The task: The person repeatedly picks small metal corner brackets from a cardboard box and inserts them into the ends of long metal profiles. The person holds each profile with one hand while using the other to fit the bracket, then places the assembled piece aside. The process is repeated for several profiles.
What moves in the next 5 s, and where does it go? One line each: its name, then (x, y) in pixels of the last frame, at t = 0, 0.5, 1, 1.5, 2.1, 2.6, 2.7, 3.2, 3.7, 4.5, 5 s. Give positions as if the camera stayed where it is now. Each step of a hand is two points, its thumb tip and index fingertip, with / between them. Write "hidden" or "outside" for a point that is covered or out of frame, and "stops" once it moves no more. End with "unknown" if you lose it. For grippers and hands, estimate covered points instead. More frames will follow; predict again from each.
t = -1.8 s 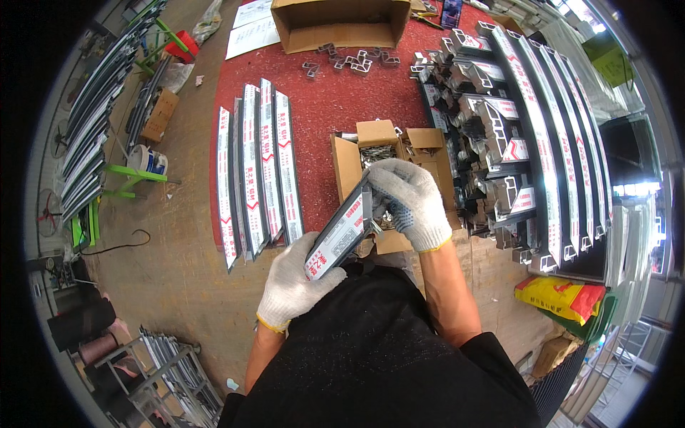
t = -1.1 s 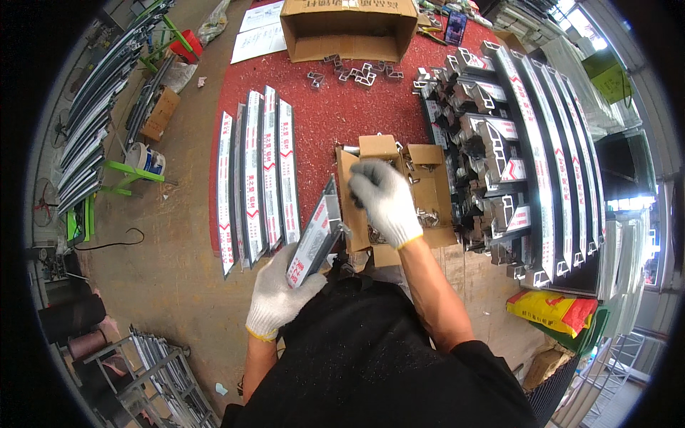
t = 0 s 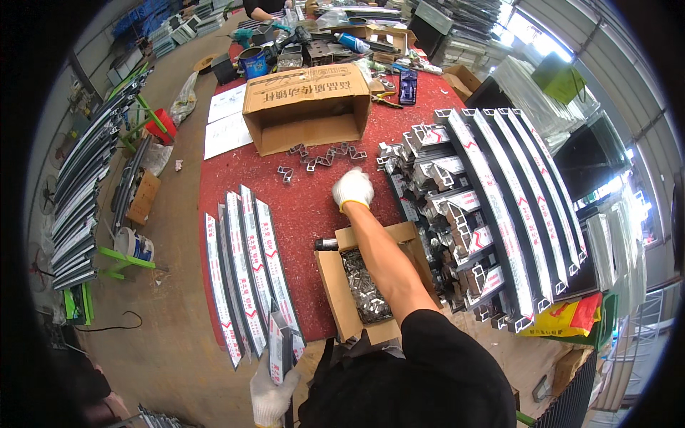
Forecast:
grey metal profile with printed film: (281, 362) (287, 358) (291, 356) (296, 348) (296, 344) (287, 336) (287, 334) (285, 341) (285, 351) (299, 337) (315, 340)
aluminium corner bracket: (339, 189) (328, 193) (324, 261) (310, 299) (305, 301) (311, 285) (310, 276) (296, 292) (290, 301) (318, 300) (345, 309)
small shiny corner plate: hidden hidden hidden hidden hidden hidden hidden hidden hidden (364, 299) (349, 283)
left hand: (291, 373)/(274, 357) (297, 368)/(287, 357) (300, 365)/(301, 351) (301, 362)/(305, 351) (306, 356)/(303, 350) (305, 342)/(293, 336) (300, 343)/(286, 333) (295, 350)/(283, 341) (294, 355)/(282, 339) (312, 351)/(294, 336) (330, 360)/(303, 343)
right hand: (340, 182)/(350, 181) (327, 192)/(333, 182) (324, 270)/(329, 239) (308, 310)/(306, 286) (314, 301)/(309, 292) (332, 287)/(320, 266) (359, 271)/(352, 251) (371, 287)/(376, 281) (359, 286)/(364, 282) (370, 297)/(367, 284) (361, 288)/(357, 276)

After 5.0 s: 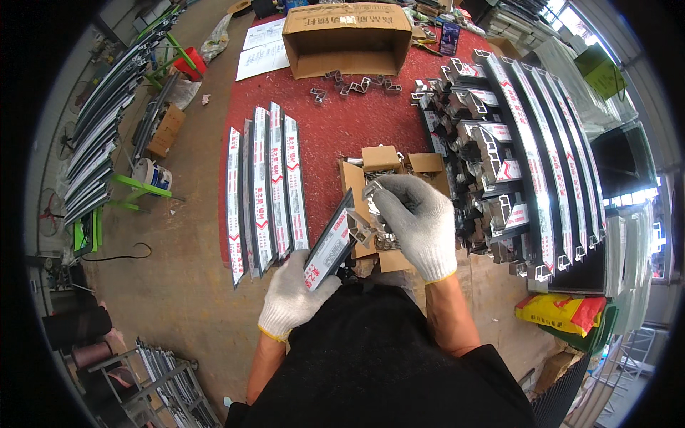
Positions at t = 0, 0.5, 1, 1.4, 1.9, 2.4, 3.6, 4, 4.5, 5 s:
grey metal profile with printed film: (324, 257) (327, 259) (329, 258) (326, 259) (309, 252) (249, 225) (306, 239) (326, 246) (302, 257) (299, 252)
aluminium corner bracket: (361, 228) (366, 230) (366, 227) (360, 230) (366, 219) (289, 174) hidden hidden hidden hidden
small shiny corner plate: (371, 190) (367, 194) (362, 196) (360, 200) hidden hidden hidden hidden hidden hidden
left hand: (336, 280)/(311, 260) (339, 284)/(312, 260) (338, 284)/(310, 261) (338, 280)/(314, 263) (324, 269)/(295, 246) (261, 248)/(244, 225) (263, 304)/(259, 278) (306, 273)/(308, 256) (296, 271)/(293, 261) (287, 267)/(294, 272)

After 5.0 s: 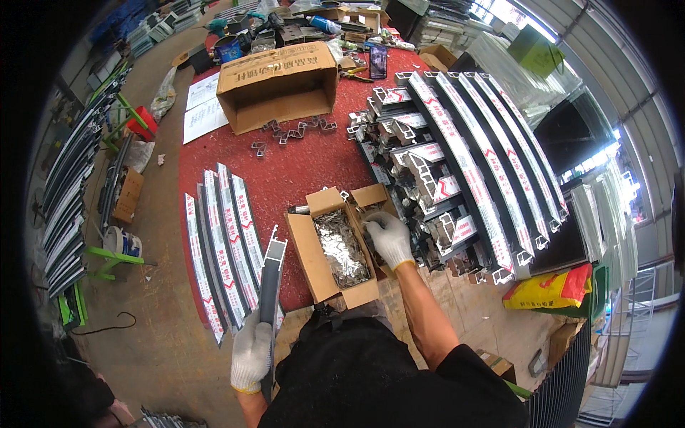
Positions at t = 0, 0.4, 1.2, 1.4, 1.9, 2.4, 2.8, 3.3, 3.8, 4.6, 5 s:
grey metal profile with printed film: (268, 305) (279, 302) (284, 314) (285, 313) (286, 315) (278, 313) (278, 315) (276, 320) (275, 320) (245, 325) (242, 344)
small shiny corner plate: (364, 221) (357, 235) (292, 262) (294, 260) hidden hidden hidden hidden hidden hidden hidden
left hand: (259, 321)/(268, 324) (268, 322)/(274, 323) (276, 329)/(280, 332) (276, 330)/(279, 329) (275, 330)/(279, 334) (271, 330)/(269, 321) (274, 326)/(272, 320) (267, 338)/(266, 323) (270, 339)/(265, 327) (240, 343)/(244, 342) (242, 361)/(245, 361)
right hand: (371, 219)/(369, 219) (367, 236)/(362, 227) (299, 260)/(291, 253) (300, 260)/(293, 251) (301, 259)/(293, 252) (290, 270)/(296, 258) (296, 275)/(295, 262) (314, 273)/(295, 270) (313, 276)/(287, 272) (319, 158)/(324, 146) (299, 127)/(306, 133)

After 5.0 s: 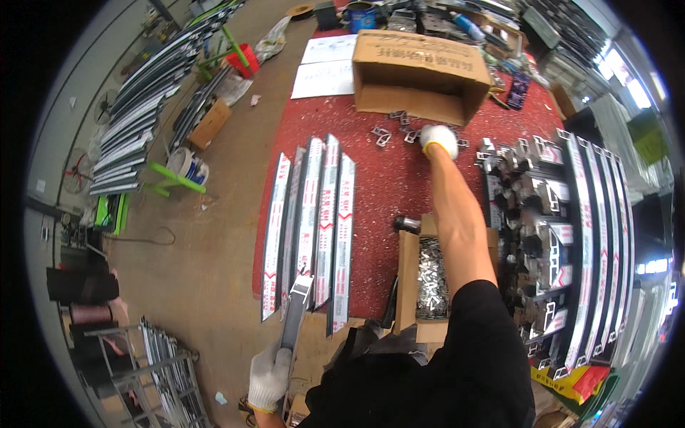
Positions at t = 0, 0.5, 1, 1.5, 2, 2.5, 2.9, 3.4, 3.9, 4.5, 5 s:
grey metal profile with printed film: (290, 332) (307, 308) (334, 303) (349, 308) (355, 308) (370, 307) (348, 294) (331, 301) (332, 302) (339, 305) (349, 307)
aluminium corner bracket: (415, 136) (448, 182) (459, 276) (423, 296) (422, 325) (444, 340) (394, 263) (366, 259) (371, 262) (379, 268) (393, 276)
small shiny corner plate: hidden hidden hidden hidden hidden hidden hidden hidden hidden (417, 284) (439, 291)
left hand: (284, 350)/(285, 347) (298, 320)/(302, 321) (320, 324)/(321, 313) (333, 330)/(333, 319) (340, 331)/(339, 322) (360, 321)/(351, 315) (336, 315)/(332, 308) (322, 314)/(322, 308) (323, 313)/(323, 308) (330, 317)/(329, 311) (340, 323)/(336, 323)
right hand: (424, 127)/(427, 134) (430, 183)/(452, 154) (430, 239)/(457, 212) (398, 265)/(416, 236) (406, 278)/(412, 251) (438, 266)/(433, 247) (433, 284)/(430, 276) (419, 281)/(420, 278) (423, 285)/(423, 279) (425, 289)/(423, 283) (446, 297)/(439, 287)

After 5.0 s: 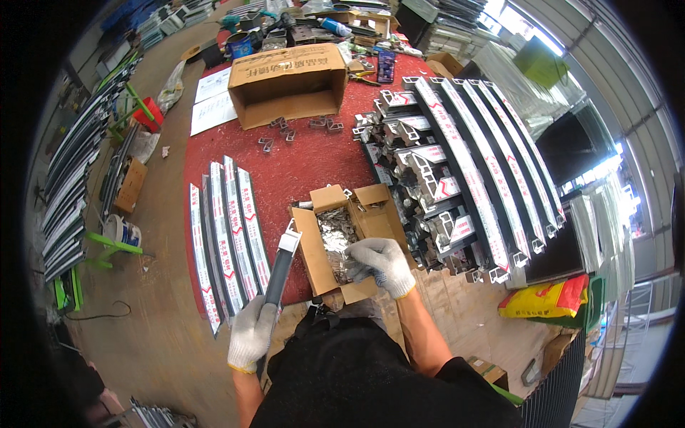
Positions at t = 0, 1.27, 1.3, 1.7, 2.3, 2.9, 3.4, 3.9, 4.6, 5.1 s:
grey metal profile with printed film: (274, 291) (292, 311) (292, 311) (291, 313) (245, 273) (287, 199) (410, 194) (459, 95) (436, 88) (449, 91)
aluminium corner bracket: (289, 242) (306, 262) (306, 262) (305, 259) (257, 179) (241, 66) (417, 42) hidden hidden hidden
small shiny corner plate: (348, 251) (321, 246) (322, 245) (321, 243) hidden hidden hidden hidden hidden hidden
left hand: (270, 306)/(270, 310) (282, 323)/(288, 335) (281, 323)/(288, 334) (278, 322)/(288, 336) (236, 255)/(251, 276) (242, 126)/(291, 146) (383, 134)/(403, 155) (260, 167)/(278, 172) (239, 245)/(235, 245) (260, 255)/(235, 238)
right hand: (355, 253)/(347, 248) (330, 238)/(323, 228) (330, 238)/(323, 228) (333, 241)/(319, 228) (300, 264)/(306, 215) (304, 275)/(324, 221) (409, 196)/(432, 185) (455, 77)/(469, 91) (446, 66)/(461, 81) (364, 242)/(367, 211)

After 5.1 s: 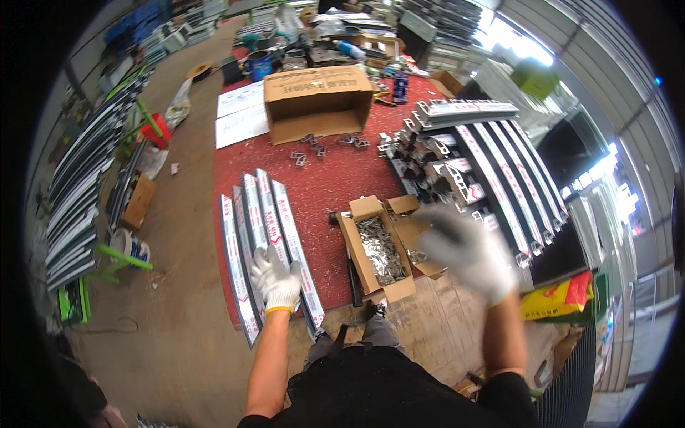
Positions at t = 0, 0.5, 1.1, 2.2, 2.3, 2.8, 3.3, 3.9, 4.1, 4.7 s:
grey metal profile with printed film: (234, 270) (231, 253) (234, 263) (237, 281) (242, 289) (262, 300) (259, 288) (250, 298) (253, 290) (262, 280)
grey metal profile with printed film: (295, 255) (294, 254) (307, 248) (284, 240) stops
cardboard box full of shiny metal plates: (377, 250) (377, 250) (377, 250) (377, 250) (377, 250) (361, 255) (337, 266) stops
small, nearly empty cardboard box: (415, 233) (415, 233) (415, 233) (415, 233) (415, 233) (415, 233) (378, 240) stops
left hand: (294, 265)/(269, 249) (250, 279)/(222, 273) (256, 282)/(236, 274) (232, 286)/(231, 276) (238, 304)/(232, 292) (254, 316)/(246, 303) (252, 308)/(243, 293) (253, 318)/(244, 305) (253, 314)/(245, 300) (261, 312)/(251, 293)
right hand: (422, 236)/(419, 211) (298, 276)/(314, 270) (313, 269)/(322, 271) (405, 264)/(410, 248) (409, 259)/(415, 246) (383, 258)/(389, 260) (358, 262)/(366, 265) (390, 247)/(380, 242) (392, 260)/(392, 259) (384, 260)/(386, 262)

